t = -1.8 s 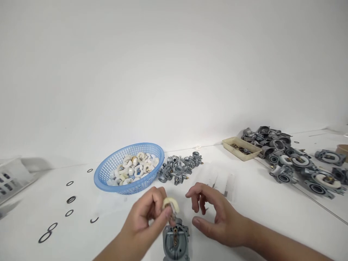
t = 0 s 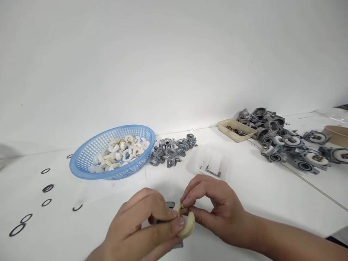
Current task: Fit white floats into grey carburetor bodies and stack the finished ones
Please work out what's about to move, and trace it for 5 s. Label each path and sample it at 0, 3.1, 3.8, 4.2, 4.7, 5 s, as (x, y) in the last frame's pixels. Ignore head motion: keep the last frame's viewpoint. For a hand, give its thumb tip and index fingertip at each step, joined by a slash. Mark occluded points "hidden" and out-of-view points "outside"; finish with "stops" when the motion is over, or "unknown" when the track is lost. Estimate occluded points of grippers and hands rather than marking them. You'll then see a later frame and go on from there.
white horseshoe float: (185, 222) hidden (166, 226) (167, 228) (169, 226) (170, 226)
right hand: (184, 212)/(184, 210) (184, 204)/(186, 193) (178, 222)/(181, 211) (178, 221)/(183, 215) (178, 221)/(186, 216) (179, 221)/(187, 216)

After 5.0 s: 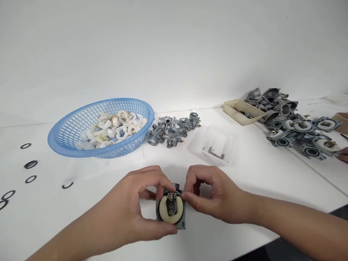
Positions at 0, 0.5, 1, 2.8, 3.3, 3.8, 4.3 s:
grey carburetor body: (171, 209) (171, 209) (172, 209) hidden hidden (175, 200) (173, 204)
white horseshoe float: (171, 208) (171, 209) (172, 210) hidden hidden (172, 198) (173, 202)
right hand: (181, 204)/(189, 199) (178, 208)/(189, 198) (178, 208)/(189, 198) (188, 209)/(183, 187) (190, 208)/(180, 187) (182, 204)/(183, 188) (179, 200)/(183, 190)

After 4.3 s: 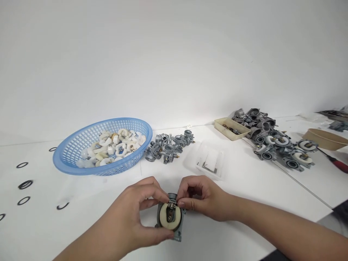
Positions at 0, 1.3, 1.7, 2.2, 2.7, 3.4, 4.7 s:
grey carburetor body: (170, 217) (171, 218) (170, 219) (171, 219) (171, 215) (294, 167) (287, 157)
white horseshoe float: (170, 216) (170, 217) (170, 216) (170, 217) (168, 212) (293, 163) (287, 153)
left hand: (174, 233)/(172, 214) (176, 237)/(170, 209) (177, 239)/(170, 209) (169, 252)/(168, 199) (164, 243)/(162, 186) (154, 216)/(163, 184) (152, 218)/(162, 189)
right hand: (176, 213)/(180, 205) (178, 200)/(178, 203) (179, 204)/(177, 203) outside/(166, 197) outside/(163, 203) (286, 168)/(283, 157) (279, 156)/(289, 150)

